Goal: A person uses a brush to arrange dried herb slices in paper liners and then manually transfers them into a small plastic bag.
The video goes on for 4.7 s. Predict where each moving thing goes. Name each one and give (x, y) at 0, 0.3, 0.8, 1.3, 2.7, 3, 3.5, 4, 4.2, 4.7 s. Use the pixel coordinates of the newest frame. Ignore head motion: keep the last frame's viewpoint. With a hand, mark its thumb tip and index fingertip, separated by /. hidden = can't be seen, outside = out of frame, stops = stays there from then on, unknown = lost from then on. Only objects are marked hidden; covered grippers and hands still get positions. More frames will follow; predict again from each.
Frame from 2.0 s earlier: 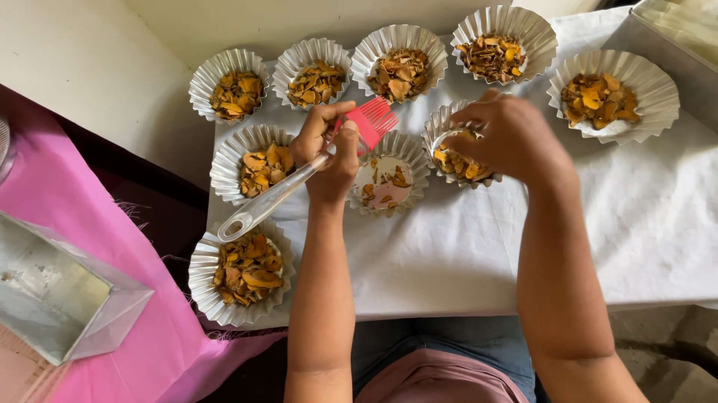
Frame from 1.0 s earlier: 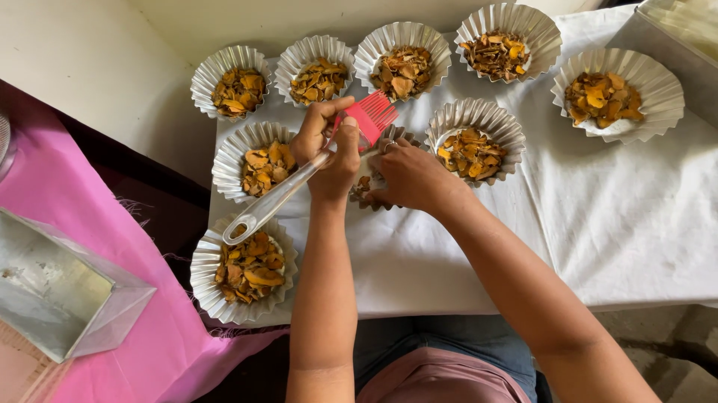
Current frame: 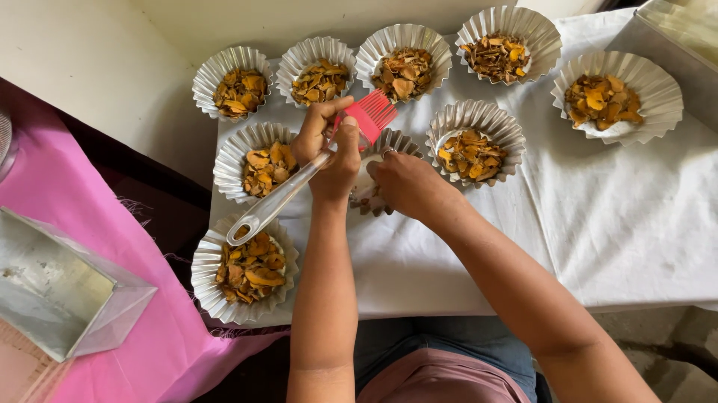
red silicone brush with clear handle: (311, 169) (310, 169) (317, 162) (308, 165) (303, 157) (306, 157) (301, 158) stops
nearly empty fluted metal cup: (387, 172) (384, 172) (383, 174) (383, 174) (383, 174) (383, 174) (383, 174) (388, 167) (388, 156) (387, 153)
left hand: (346, 119)/(350, 103) (347, 120)/(352, 105) (363, 128)/(372, 116) (347, 119)/(355, 107) (360, 125)/(370, 112) (354, 124)/(363, 110) (348, 118)/(354, 103) (342, 117)/(348, 102) stops
right hand: (385, 188)/(388, 183) (386, 186)/(388, 178) (399, 128)/(403, 119) (486, 130)/(483, 113) (397, 128)/(400, 118) (409, 114)/(411, 107) (460, 124)/(460, 106) (380, 219)/(384, 196) (378, 208)/(383, 173) (398, 156)/(398, 152)

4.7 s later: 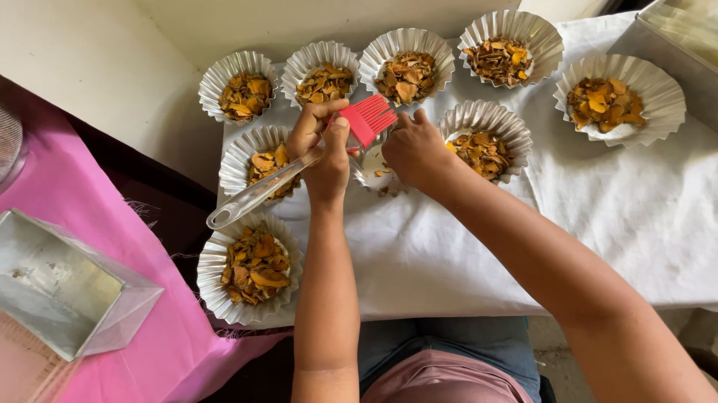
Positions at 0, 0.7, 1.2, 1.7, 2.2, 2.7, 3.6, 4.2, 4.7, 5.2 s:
red silicone brush with clear handle: (302, 162) (302, 163) (303, 163) (322, 165) (333, 167) (334, 166) (320, 176) (330, 168) (336, 155) (354, 131)
nearly empty fluted metal cup: (389, 157) (386, 158) (388, 159) (398, 159) (398, 159) (398, 159) (409, 131) hidden hidden hidden
fluted metal cup of herb slices: (482, 143) (482, 143) (482, 143) (482, 143) (482, 143) (482, 143) (482, 143) (482, 143) (482, 143) (434, 147)
left hand: (341, 120)/(346, 105) (341, 120)/(346, 104) (339, 121)/(344, 106) (373, 132)/(382, 117) (368, 128)/(374, 113) (360, 118)/(361, 99) (323, 118)/(308, 99) (335, 113)/(323, 95) (343, 102)/(321, 83) (370, 99)/(354, 74)
right hand: (400, 160)/(400, 156) (379, 169)/(389, 160) (386, 165)/(386, 166) (425, 129)/(422, 122) (452, 115)/(450, 111) (453, 126)/(465, 126) (428, 173)/(426, 171) unknown

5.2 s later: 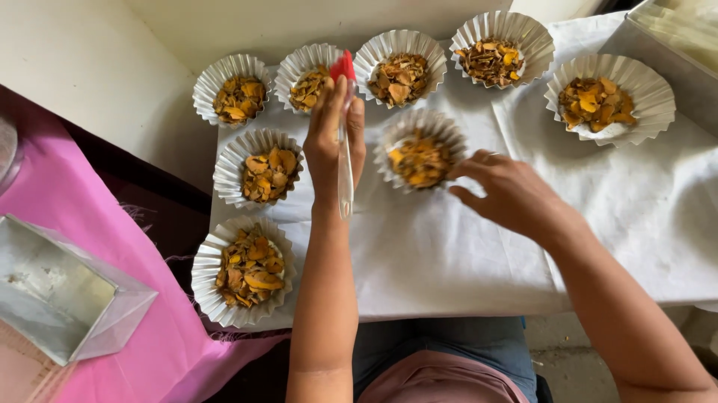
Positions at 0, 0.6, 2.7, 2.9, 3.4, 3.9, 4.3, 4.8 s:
red silicone brush with clear handle: (343, 134) (335, 159) (282, 215) stops
fluted metal cup of herb slices: (421, 151) (368, 174) (379, 166) stops
small clear plastic bag: hidden hidden outside (569, 107) (551, 159) (503, 141) (486, 156) (477, 154)
left hand: (358, 102)/(343, 77) (353, 129)/(349, 103) (517, 69)/(544, 8) (553, 114)/(547, 64) (500, 133)/(497, 117) (482, 137)/(485, 126) (492, 172)/(508, 130) (461, 164)/(497, 132)
right hand: (452, 192)/(448, 177) (407, 201)/(401, 179) outside (583, 115)/(583, 101) (580, 238)/(541, 75) (474, 180)/(524, 79) (462, 175)/(484, 107) (447, 173)/(476, 106)

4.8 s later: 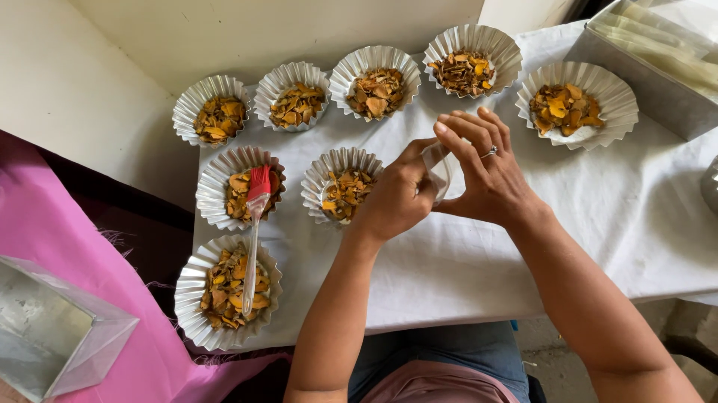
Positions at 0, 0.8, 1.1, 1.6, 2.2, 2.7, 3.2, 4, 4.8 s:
fluted metal cup of herb slices: (343, 188) (382, 168) (395, 167) (388, 181) stops
small clear plastic bag: (442, 170) (447, 152) (450, 151) (447, 156) (434, 152) (419, 157) (420, 159) (427, 151) (431, 158)
handful of dried orange herb slices: (348, 194) (348, 194) (348, 194) (397, 180) (384, 164) (391, 157) (396, 157) (412, 149) (421, 165)
left hand: (427, 180)/(459, 149) (422, 197)/(414, 193) (393, 175)/(394, 149) (393, 195)/(388, 169) (388, 172)/(386, 146) (404, 171)/(387, 137) (412, 170)/(394, 139) (396, 158)/(406, 145) (407, 162)/(403, 147)
right hand: (416, 188)/(435, 126) (423, 172)/(446, 104) (434, 174)/(444, 106) (433, 179)/(435, 109) (416, 182)/(421, 106) (417, 182)/(411, 113) (402, 184)/(413, 110) (400, 179)/(429, 99) (397, 194)/(434, 103)

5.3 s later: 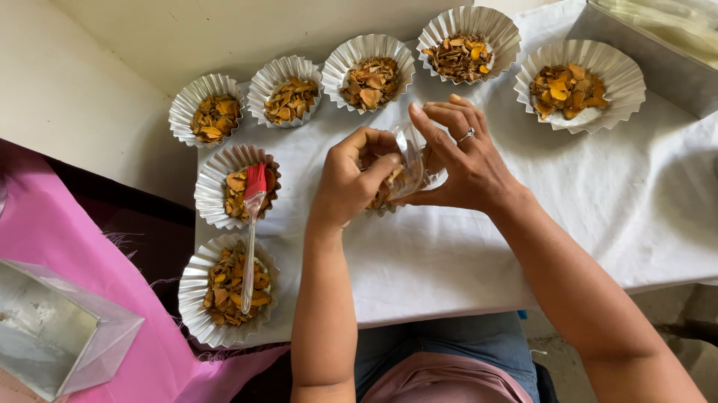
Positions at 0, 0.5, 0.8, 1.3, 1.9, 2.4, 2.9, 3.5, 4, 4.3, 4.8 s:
small clear plastic bag: (415, 159) (415, 166) (421, 135) (416, 122) (415, 131) (416, 133) (414, 138) (424, 161) (484, 119) (475, 127) (448, 150)
handful of dried orange herb slices: (402, 170) (415, 172) (415, 146) (410, 141) (409, 148) (410, 149) (412, 159) (429, 163) (505, 134) (493, 142) (462, 156)
left hand: (396, 157)/(395, 148) (395, 159)/(403, 154) (386, 143)/(394, 128) (381, 131)/(386, 123) (389, 131)/(389, 131) (384, 130)/(388, 128) (383, 147)/(392, 138) (413, 142)/(395, 164) (377, 157)/(382, 135) (385, 186)/(399, 177) (386, 189)/(375, 178)
right hand: (393, 186)/(410, 110) (386, 197)/(399, 121) (475, 116)/(519, 46) (461, 104)/(473, 90) (460, 112)/(468, 104) (466, 114)/(469, 120) (438, 145)/(483, 68) (399, 211)/(421, 116) (454, 160)/(490, 75) (443, 171)/(474, 83) (422, 197)/(435, 109)

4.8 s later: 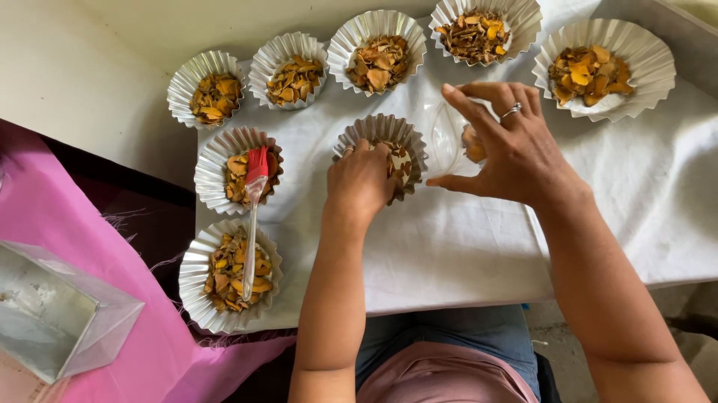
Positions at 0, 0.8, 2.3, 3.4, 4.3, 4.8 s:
small clear plastic bag: (460, 137) (447, 137) (461, 107) (448, 124) (432, 130) (457, 105)
handful of dried orange herb slices: (475, 143) (460, 144) (465, 118) (453, 134) (438, 137) (454, 115)
left hand: (392, 176)/(381, 164) (381, 141)/(377, 134) (384, 146)/(395, 130) (396, 174)/(395, 171) (394, 124)/(403, 100) (397, 170)/(391, 175)
right hand: (430, 186)/(449, 92) (423, 185)/(435, 95) (426, 152)/(477, 49) (415, 170)/(447, 73) (408, 173)/(440, 78) (428, 155)/(472, 51)

